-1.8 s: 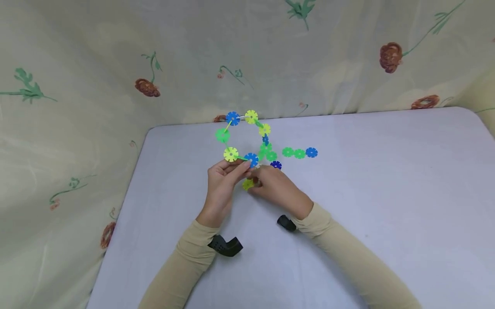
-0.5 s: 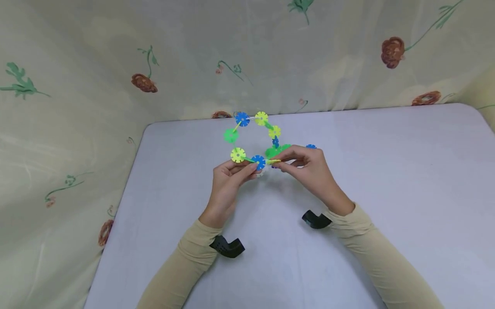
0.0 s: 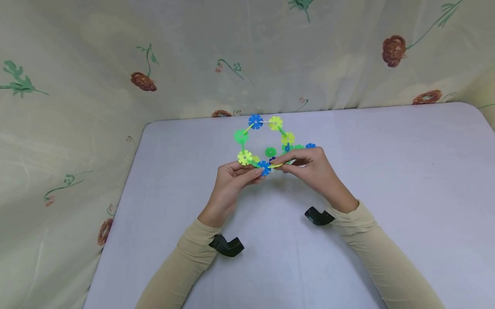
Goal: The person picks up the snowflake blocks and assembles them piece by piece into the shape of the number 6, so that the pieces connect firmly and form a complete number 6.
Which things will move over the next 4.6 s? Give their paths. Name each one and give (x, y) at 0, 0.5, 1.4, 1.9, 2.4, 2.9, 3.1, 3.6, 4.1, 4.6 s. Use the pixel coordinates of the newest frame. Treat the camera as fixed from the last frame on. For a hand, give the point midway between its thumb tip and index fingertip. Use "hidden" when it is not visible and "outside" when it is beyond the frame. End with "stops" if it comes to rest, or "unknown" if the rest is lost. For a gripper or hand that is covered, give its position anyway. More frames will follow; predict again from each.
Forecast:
ring-shaped snowflake block assembly: (265, 145) (266, 146) (265, 138) (267, 131) (265, 131) (263, 133) (263, 133) (264, 136) stops
right hand: (279, 165) (277, 168) (278, 159) (299, 147) (292, 150) (290, 154) (290, 155) (291, 156) (291, 157) (294, 152)

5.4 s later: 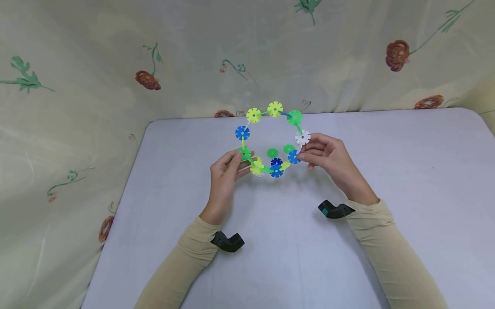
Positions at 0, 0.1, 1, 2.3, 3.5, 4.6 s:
ring-shaped snowflake block assembly: (271, 140) (271, 140) (270, 141) (263, 141) (269, 151) (264, 148)
blue snowflake block: (276, 171) (277, 171) (275, 171) (273, 166) (278, 170) (311, 168)
left hand: (250, 152) (251, 153) (250, 153) (261, 162) (265, 163) (263, 167)

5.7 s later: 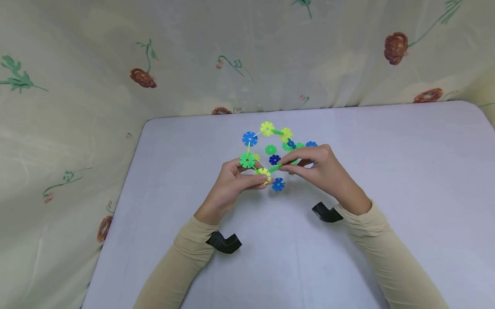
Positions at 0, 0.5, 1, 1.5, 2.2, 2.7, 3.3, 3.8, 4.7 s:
ring-shaped snowflake block assembly: (270, 154) (275, 164) (272, 156) (274, 159) (267, 151) (268, 151) (264, 147) (259, 140) (261, 140)
green snowflake block: (275, 168) (277, 178) (274, 173) (275, 178) (283, 170) (273, 175) (272, 169) stops
left hand: (268, 173) (272, 181) (271, 176) (272, 175) (266, 172) (267, 172) (265, 168) stops
right hand: (285, 168) (284, 177) (280, 170) (278, 176) (284, 171) (277, 175) (277, 169) (280, 162) (285, 163)

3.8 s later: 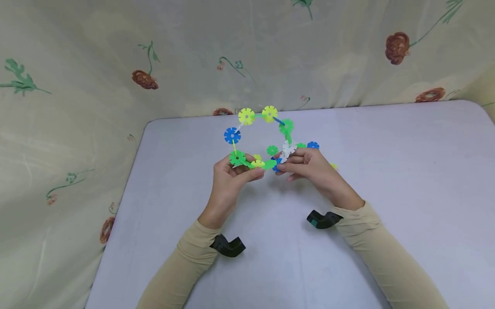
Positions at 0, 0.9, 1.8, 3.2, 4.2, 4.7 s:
ring-shaped snowflake block assembly: (260, 141) (262, 140) (265, 145) (271, 154) (271, 161) (271, 161)
green snowflake block: (269, 164) (271, 167) (274, 170) (291, 171) stops
left hand: (264, 165) (266, 168) (271, 171) (248, 151) (250, 155) (250, 155)
right hand: (281, 163) (286, 164) (288, 167) (297, 151) (300, 153) (320, 148)

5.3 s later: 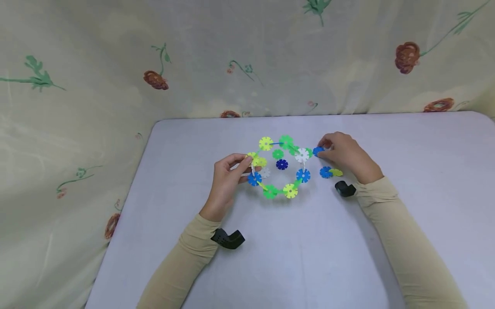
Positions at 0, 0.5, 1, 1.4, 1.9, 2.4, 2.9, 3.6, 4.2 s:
ring-shaped snowflake block assembly: (278, 167) (284, 179) (291, 202) (288, 212) (284, 213) (281, 216) (283, 210) (280, 198) (282, 200)
yellow snowflake block: (336, 173) (336, 173) (336, 173) hidden hidden hidden hidden (332, 171) (313, 153)
blue snowflake block: (326, 173) (326, 173) (326, 173) hidden hidden hidden hidden (326, 170) (311, 144)
green snowflake block: (298, 184) (299, 203) (298, 230) (289, 240) (283, 241) (275, 241) (281, 235) (283, 223) (285, 225)
blue snowflake block: (318, 152) (313, 147) (293, 159) (286, 172) (283, 175) (281, 178) (281, 175) (273, 166) (275, 169)
left hand: (258, 159) (265, 163) (276, 174) (278, 178) (278, 179) (278, 179) (278, 177) (273, 171) (275, 172)
right hand: (319, 152) (317, 147) (298, 157) (293, 168) (291, 173) (289, 175) (291, 168) (331, 170) (317, 152)

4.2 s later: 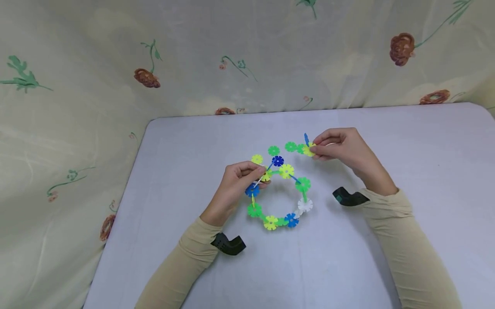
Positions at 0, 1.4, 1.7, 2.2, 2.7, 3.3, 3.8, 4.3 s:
ring-shaped snowflake block assembly: (278, 197) (279, 203) (279, 205) (277, 206) (275, 210) (272, 208) (271, 220) (274, 232)
yellow snowflake block: (309, 149) (283, 160) (284, 162) (285, 165) (287, 170) (284, 170) (290, 180) (297, 195)
blue snowflake block: (306, 140) (286, 149) (286, 151) (287, 154) (288, 159) (287, 159) (294, 168) (306, 182)
green snowflake block: (282, 222) (278, 227) (277, 229) (275, 230) (269, 233) (267, 231) (260, 247) (257, 256)
blue snowflake block: (270, 167) (276, 170) (276, 172) (276, 172) (278, 178) (276, 177) (279, 185) (284, 196)
left hand: (270, 170) (273, 174) (274, 176) (275, 176) (276, 179) (275, 177) (277, 184) (281, 193)
right hand: (312, 148) (291, 160) (291, 162) (291, 165) (293, 169) (290, 170) (294, 167) (302, 189)

